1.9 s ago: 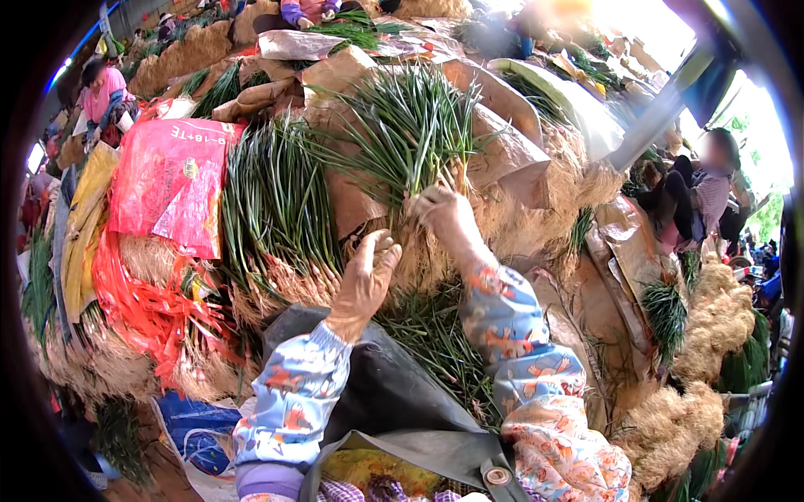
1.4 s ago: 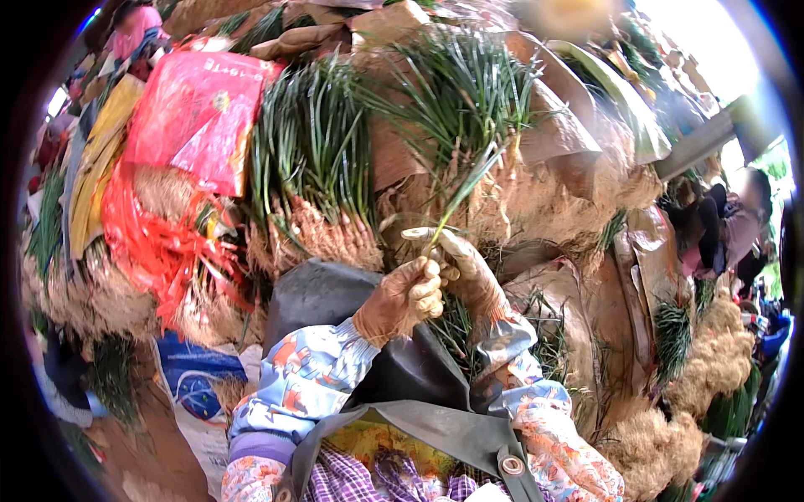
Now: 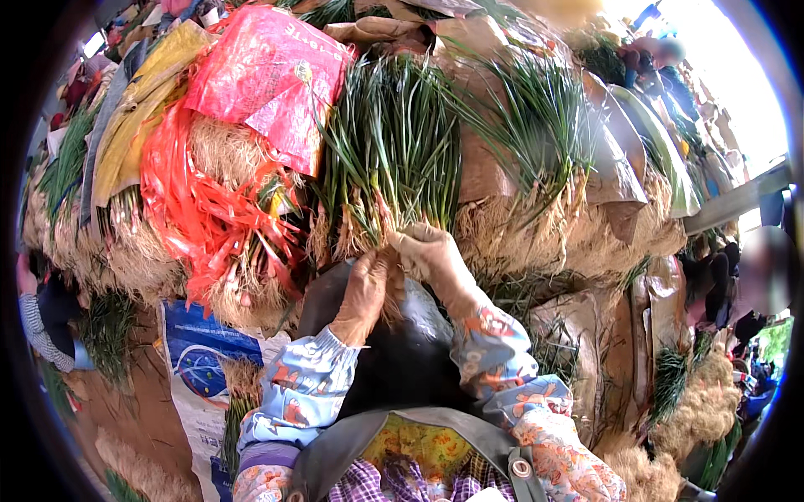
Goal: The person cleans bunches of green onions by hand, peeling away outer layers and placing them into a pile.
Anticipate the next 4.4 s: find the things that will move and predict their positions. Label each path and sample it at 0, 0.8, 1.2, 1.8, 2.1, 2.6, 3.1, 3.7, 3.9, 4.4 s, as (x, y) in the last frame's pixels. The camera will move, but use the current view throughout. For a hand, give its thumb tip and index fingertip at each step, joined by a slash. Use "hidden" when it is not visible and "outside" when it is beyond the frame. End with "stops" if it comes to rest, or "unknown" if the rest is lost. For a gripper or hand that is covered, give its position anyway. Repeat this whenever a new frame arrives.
bunch of green onions: (381, 220) (357, 237) (324, 242) (337, 250) (332, 251) (334, 254) (282, 244) (314, 245) (349, 248) (348, 241)
left hand: (384, 255)/(393, 253) (371, 279)/(394, 294) (338, 261)/(360, 263) (353, 273)/(366, 291) (343, 272)/(358, 287) (344, 286)/(357, 306) (309, 271)/(334, 285) (355, 267)/(377, 263) (379, 271)/(396, 273) (353, 279)/(360, 295)
right hand: (392, 241)/(391, 243) (472, 236)/(469, 240) (361, 208)/(380, 208) (397, 225)/(395, 228) (357, 252)/(343, 263) (374, 234)/(360, 245) (453, 274)/(457, 276) (439, 182)/(438, 188) (400, 236)/(398, 237) (366, 238)/(353, 251)

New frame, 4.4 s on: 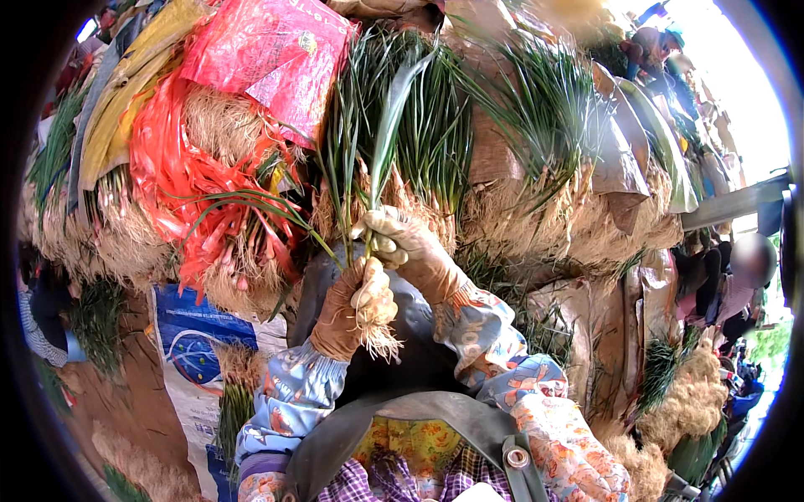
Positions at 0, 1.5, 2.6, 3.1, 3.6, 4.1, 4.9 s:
bunch of green onions: (354, 220) (374, 207) (366, 218) (337, 210) (346, 212) (353, 212) (361, 228)
left hand: (359, 260)/(368, 277) (407, 234)/(410, 252) (377, 258)/(396, 273) (383, 251)/(402, 253) (388, 253)/(404, 244) (388, 250)/(396, 244) (380, 276)/(394, 269)
right hand: (373, 216)/(359, 230) (416, 205)/(415, 214) (388, 224)/(394, 225) (418, 201)/(434, 207) (481, 299)/(485, 296) (408, 196)/(413, 203) (412, 219)/(412, 225)

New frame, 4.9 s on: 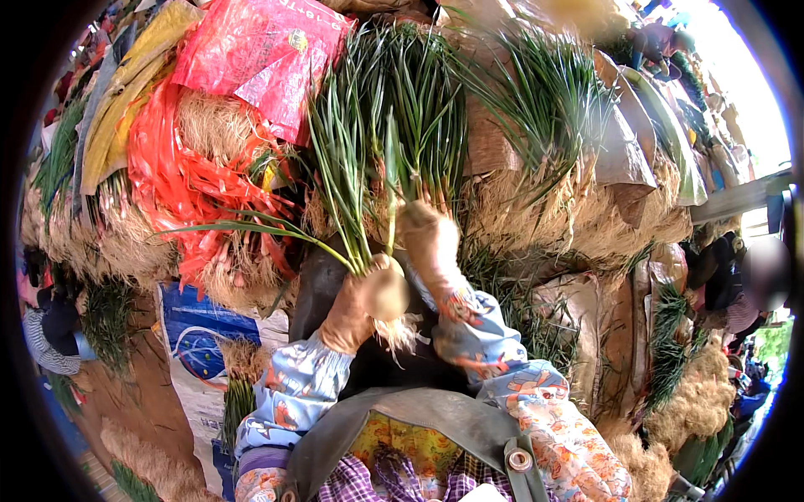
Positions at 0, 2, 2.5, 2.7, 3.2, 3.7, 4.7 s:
bunch of green onions: (352, 223) (318, 235) (333, 261) (237, 245) (310, 230) (340, 222) (349, 216)
left hand: (371, 271)/(386, 264) (369, 273)/(384, 294) (383, 310)/(401, 326) (315, 272)/(343, 273) (382, 262)/(400, 257) (402, 259)/(406, 274) (408, 249)/(417, 260)
right hand: (406, 213)/(407, 220) (421, 200)/(406, 209) (443, 227)/(447, 232) (473, 319)/(477, 315) (466, 162)/(454, 171) (414, 232)/(417, 228) (416, 224)/(424, 225)

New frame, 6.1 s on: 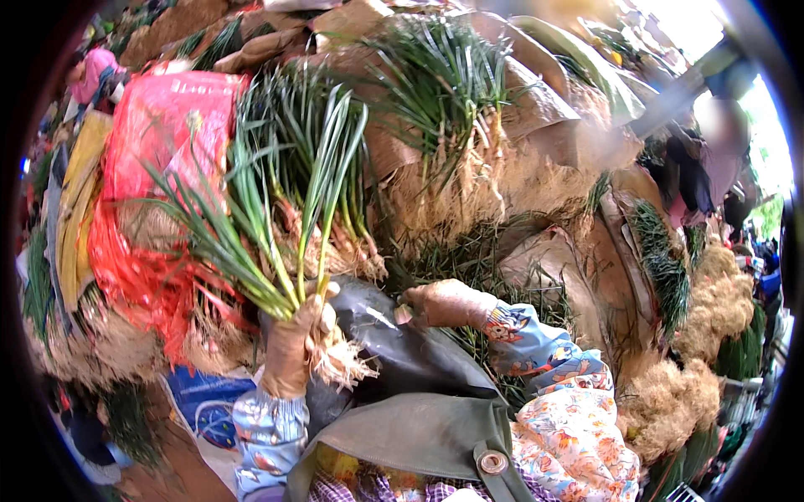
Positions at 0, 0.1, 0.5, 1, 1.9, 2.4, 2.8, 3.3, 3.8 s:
bunch of green onions: (274, 257) (254, 268) (268, 226) (326, 203) (356, 232) (342, 191) (349, 186) (333, 183) (344, 179)
left hand: (314, 301)/(331, 290) (293, 311)/(303, 295) (320, 252)/(337, 236) (384, 227)/(389, 232) (391, 262)/(407, 272) (401, 211)/(416, 212) (410, 213)/(419, 216) (396, 218)/(406, 230) (396, 219)/(412, 232)
right hand: (413, 318)/(409, 299) (423, 297)/(415, 277) (464, 114)/(475, 118) (387, 199)/(388, 202) (404, 264)/(411, 262) (461, 113)/(469, 119) (427, 182)/(430, 186) (390, 175)/(401, 177) (441, 149)/(438, 147)

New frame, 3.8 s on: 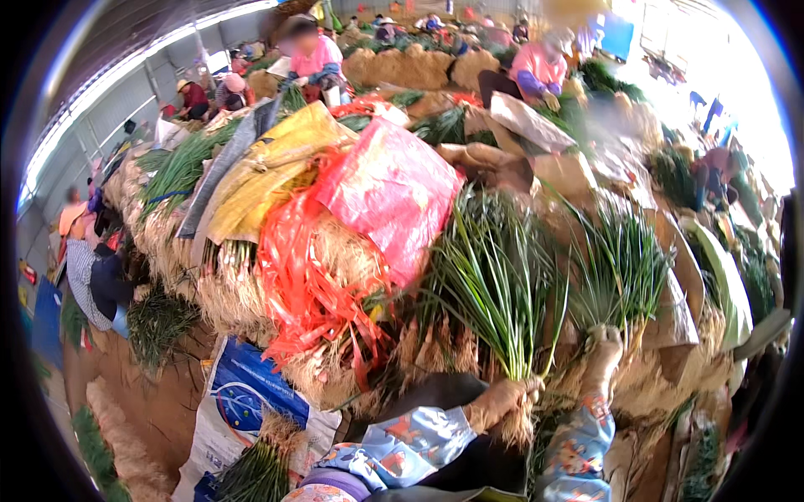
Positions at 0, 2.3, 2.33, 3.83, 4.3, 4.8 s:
right hand: (584, 333)/(582, 330) (530, 410)/(525, 405) (539, 394)/(530, 392) (560, 363)/(544, 366) (547, 364)/(544, 369) (529, 358)/(531, 358)

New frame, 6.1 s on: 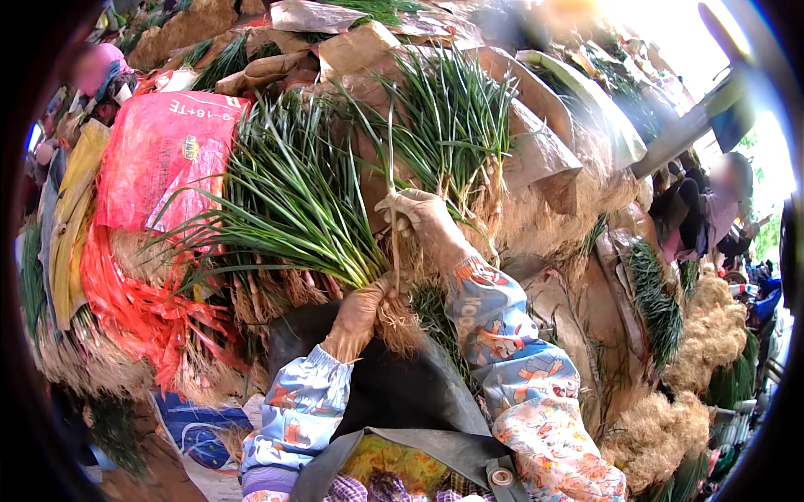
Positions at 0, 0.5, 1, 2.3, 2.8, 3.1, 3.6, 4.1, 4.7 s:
bunch of green onions: (327, 241) (298, 238) (328, 232) (330, 239) (314, 244) (334, 236) (331, 241) (347, 244) (327, 235)
left hand: (391, 272)/(400, 278) (351, 266)/(364, 258) (395, 271)/(400, 270) (378, 268)/(385, 279) (359, 268)/(371, 253) (391, 269)/(397, 259) (385, 270)/(388, 271) (399, 281)/(409, 276) (379, 263)/(387, 270)
right hand: (389, 199)/(383, 210) (441, 240)/(435, 244) (450, 181)/(456, 178) (423, 228)/(412, 244) (442, 279)/(440, 276) (413, 205)/(427, 218) (447, 230)/(443, 239) (468, 224)/(476, 225) (404, 221)/(406, 233)

